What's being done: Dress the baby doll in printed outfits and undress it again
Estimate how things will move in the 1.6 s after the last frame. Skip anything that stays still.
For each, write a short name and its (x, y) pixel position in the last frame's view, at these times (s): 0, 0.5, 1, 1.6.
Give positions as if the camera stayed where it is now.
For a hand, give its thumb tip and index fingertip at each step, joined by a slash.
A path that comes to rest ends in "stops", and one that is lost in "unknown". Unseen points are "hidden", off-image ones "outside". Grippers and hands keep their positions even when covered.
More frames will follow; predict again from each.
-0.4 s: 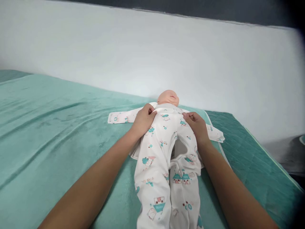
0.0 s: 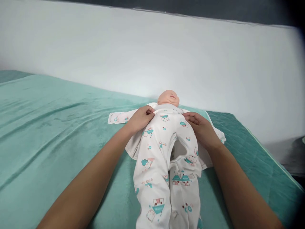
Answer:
left hand: (156, 114)/(157, 115) (154, 112)/(155, 114) (152, 113)/(152, 114) (151, 130)/(154, 121)
right hand: (185, 120)/(183, 116) (184, 122)/(184, 123) (185, 120)/(186, 120) (191, 134)/(186, 131)

